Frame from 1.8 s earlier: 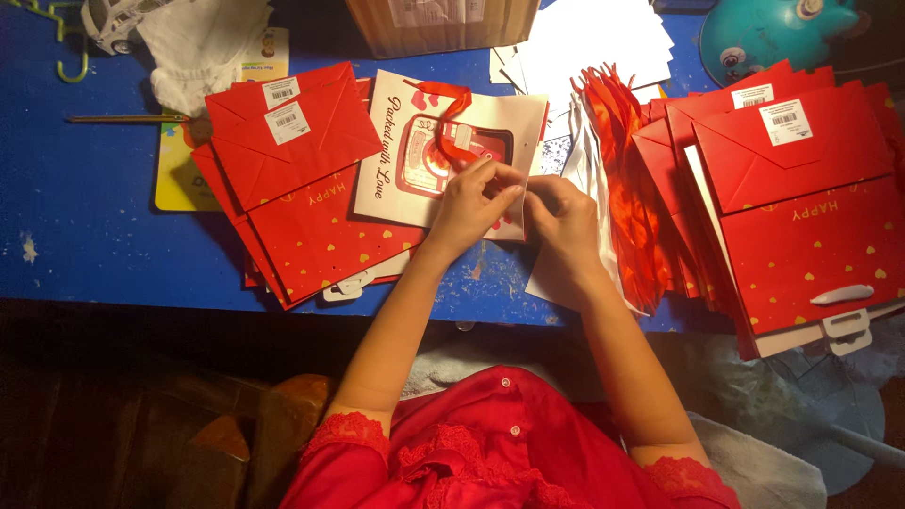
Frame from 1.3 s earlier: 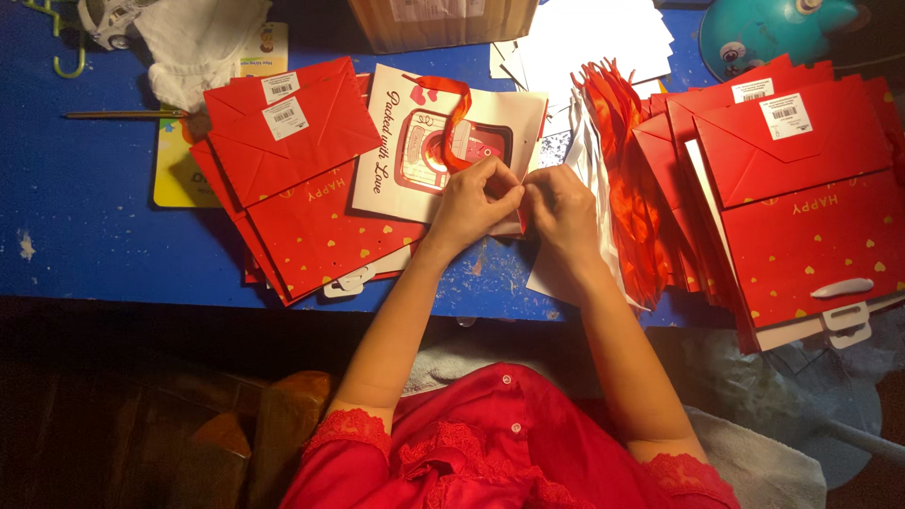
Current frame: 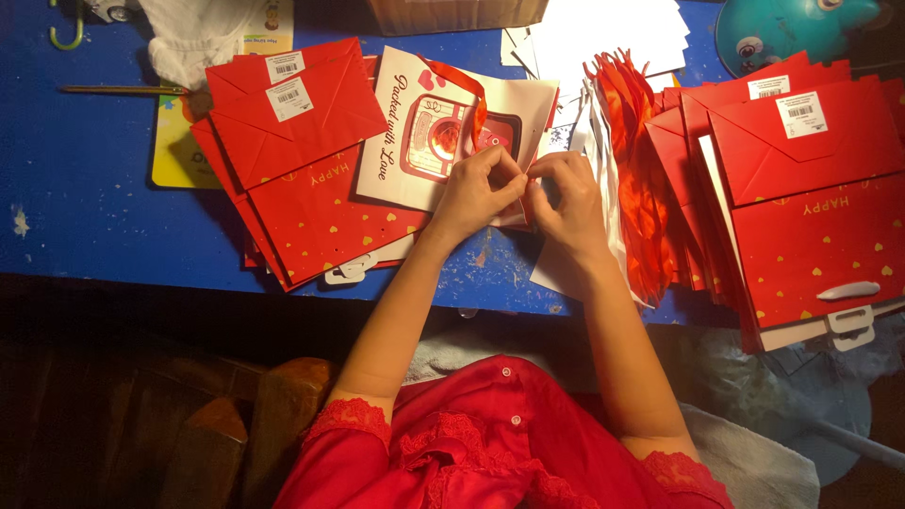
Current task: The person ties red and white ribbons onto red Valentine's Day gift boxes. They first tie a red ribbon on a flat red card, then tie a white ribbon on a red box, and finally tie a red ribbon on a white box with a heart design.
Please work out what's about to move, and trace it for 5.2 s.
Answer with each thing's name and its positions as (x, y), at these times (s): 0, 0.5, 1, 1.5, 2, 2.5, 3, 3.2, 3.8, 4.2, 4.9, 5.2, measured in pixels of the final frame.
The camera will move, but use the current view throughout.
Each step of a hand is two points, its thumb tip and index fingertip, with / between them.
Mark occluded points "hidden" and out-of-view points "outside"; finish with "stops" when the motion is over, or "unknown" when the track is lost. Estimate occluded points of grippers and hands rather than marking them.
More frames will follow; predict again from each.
red satin ribbon: (477, 113) (467, 116) (468, 116) (471, 123) (474, 130) (466, 138) (470, 142) (469, 146) hidden hidden (541, 184) (537, 182)
right hand: (536, 184)/(535, 175) (548, 174)/(554, 172) (526, 190)/(532, 176) (546, 177)/(553, 178) (530, 188)/(536, 180) (534, 186)/(539, 176) (539, 184)/(548, 181) (542, 177)/(550, 170) (547, 173)/(550, 168) (532, 187)/(533, 178) (535, 190)/(534, 173) (529, 186)/(531, 181)

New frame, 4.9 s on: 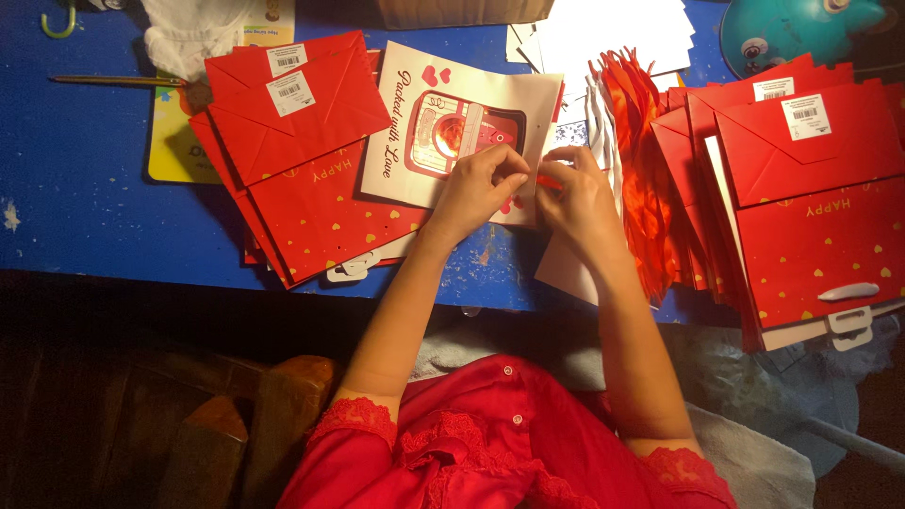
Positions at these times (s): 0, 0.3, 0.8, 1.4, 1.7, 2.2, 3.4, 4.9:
red satin ribbon: (549, 181) (545, 179) (538, 177) (530, 174) (531, 174) (532, 175) (572, 184) (790, 327)
right hand: (543, 187)/(541, 170) (536, 183)/(539, 178) (552, 176)/(555, 170) (548, 178)/(552, 175) (540, 182)/(546, 174) (546, 186)/(542, 171) (597, 177)/(593, 174) (726, 374)/(722, 376)

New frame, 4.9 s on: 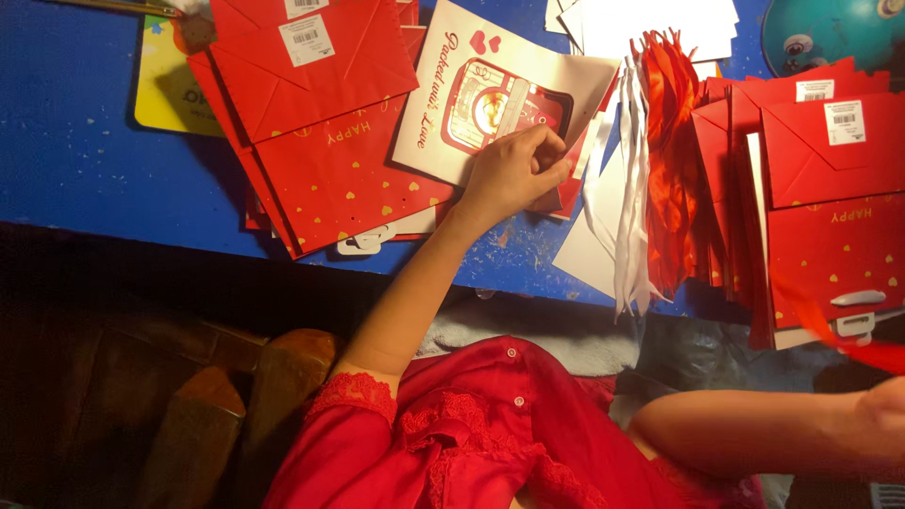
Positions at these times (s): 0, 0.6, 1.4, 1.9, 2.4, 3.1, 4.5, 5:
white and red "Packed with Love" gift bag: (502, 110) (500, 107) (554, 87) (490, 105) (490, 106) (495, 100) (491, 98) (478, 94)
red satin ribbon: (834, 336) (710, 225) (695, 278) (695, 278) hidden hidden hidden hidden
red satin ribbon: hidden hidden hidden (564, 124) (561, 137) (565, 100) (553, 95) (543, 117)
left hand: (569, 164)/(556, 155) (553, 142)/(544, 139) (534, 161)/(529, 156) (577, 126)/(570, 109) (571, 118)/(558, 114) (562, 118)/(549, 115) (546, 96)/(544, 86) (546, 80)/(549, 60)
right hand: (789, 384)/(786, 385) (632, 151)/(638, 113) (622, 148)/(610, 148) (585, 142)/(572, 135) (585, 124)/(576, 99) (564, 106)/(566, 89) (566, 123)/(578, 140) (579, 118)/(572, 124)

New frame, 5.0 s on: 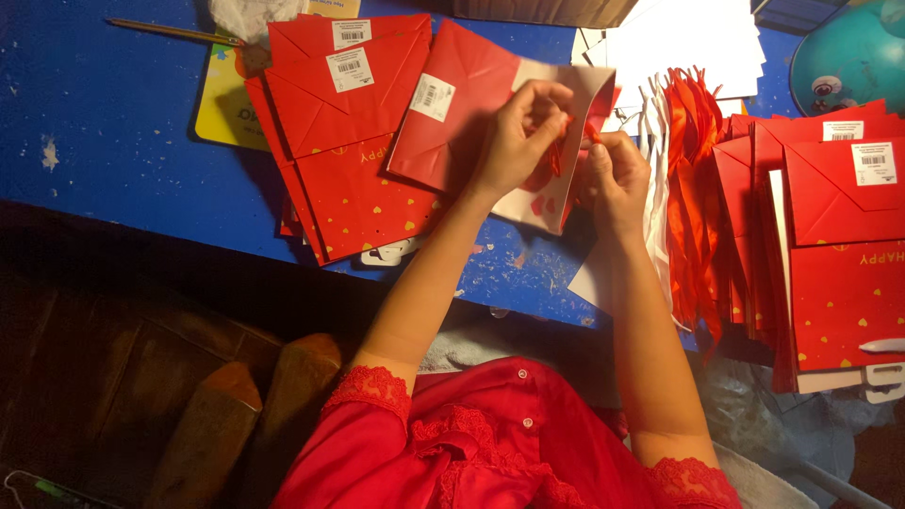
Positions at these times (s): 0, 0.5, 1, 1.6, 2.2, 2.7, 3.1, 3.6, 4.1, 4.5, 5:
white and red "Packed with Love" gift bag: (499, 124) (479, 125) (481, 122) (502, 127) (505, 131) (511, 140) (511, 143) (510, 143) (498, 147) (490, 150) (488, 146)
red satin ribbon: (560, 148) (555, 141) (556, 156) (557, 175) (567, 135) (563, 147) (560, 147) (554, 151) (553, 157) (550, 146) (541, 150)
left hand: (564, 114)/(568, 96) (570, 136)/(575, 114) (562, 120)/(560, 118) (578, 129)/(577, 127) (584, 146)/(576, 118) (577, 131)/(566, 130) (588, 139)/(580, 117) (569, 116)/(559, 120) (567, 111)/(562, 124) (579, 129)/(567, 134) (567, 158)/(557, 152)
right hand: (596, 151)/(589, 157) (587, 144)/(586, 129) (591, 144)/(589, 130) (587, 148)/(593, 140) (582, 152)/(594, 156) (587, 146)/(593, 132) (590, 147)/(591, 137) (586, 148)/(587, 141) (585, 155)/(583, 140) stops

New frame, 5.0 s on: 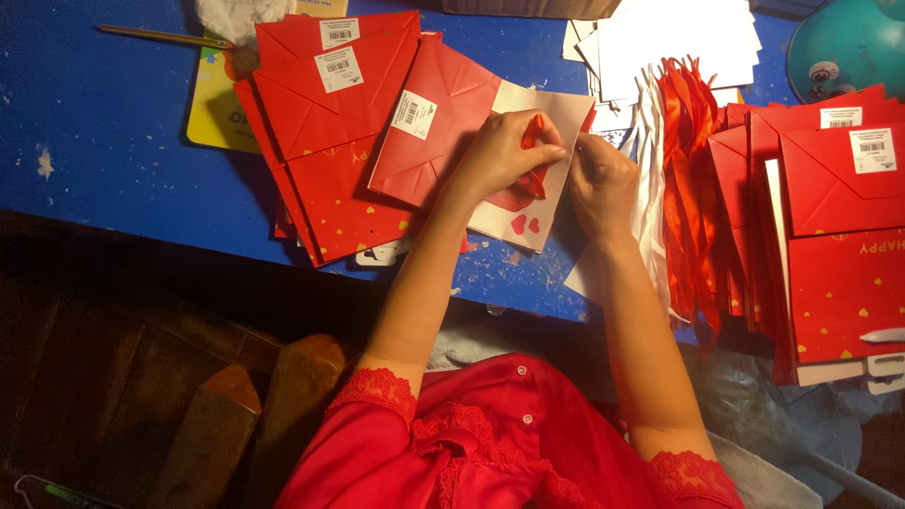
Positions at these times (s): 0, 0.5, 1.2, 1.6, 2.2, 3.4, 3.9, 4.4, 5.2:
white and red "Packed with Love" gift bag: (481, 141) (488, 145) (489, 143) (491, 143) (491, 142) (490, 142) (493, 141) (523, 116) (505, 105)
red satin ribbon: (534, 144) (532, 147) (534, 146) (537, 143) (537, 143) (536, 142) (535, 139) (570, 112) (505, 57)
left hand: (560, 151)/(550, 145) (553, 129)/(543, 134) (556, 128)/(544, 128) (565, 140)/(559, 125) (565, 137)/(557, 125) (557, 124)/(545, 122) (550, 115)/(540, 117) (557, 109)/(543, 90) (569, 136)/(557, 127)
right hand: (574, 150)/(574, 139) (569, 147)/(571, 136) (569, 146)/(570, 136) (573, 145)/(572, 135) (572, 146)/(573, 134) (575, 144)/(578, 141) (579, 141)/(583, 139) (612, 130)/(608, 128) (569, 157)/(566, 139)

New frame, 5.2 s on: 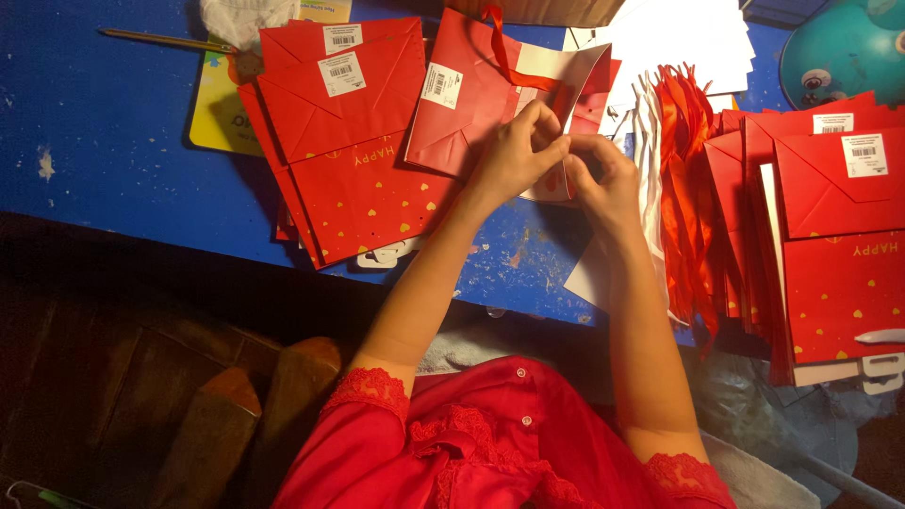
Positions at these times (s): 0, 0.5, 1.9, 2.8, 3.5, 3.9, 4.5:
red satin ribbon: (505, 64) (496, 70) (490, 78) (494, 81) (549, 92) stops
right hand: (567, 162)/(565, 143) (568, 156)/(571, 147) (572, 153)/(575, 146) (568, 157)/(571, 147) (594, 144)/(599, 143) (568, 157)/(570, 142) (565, 161)/(568, 149)

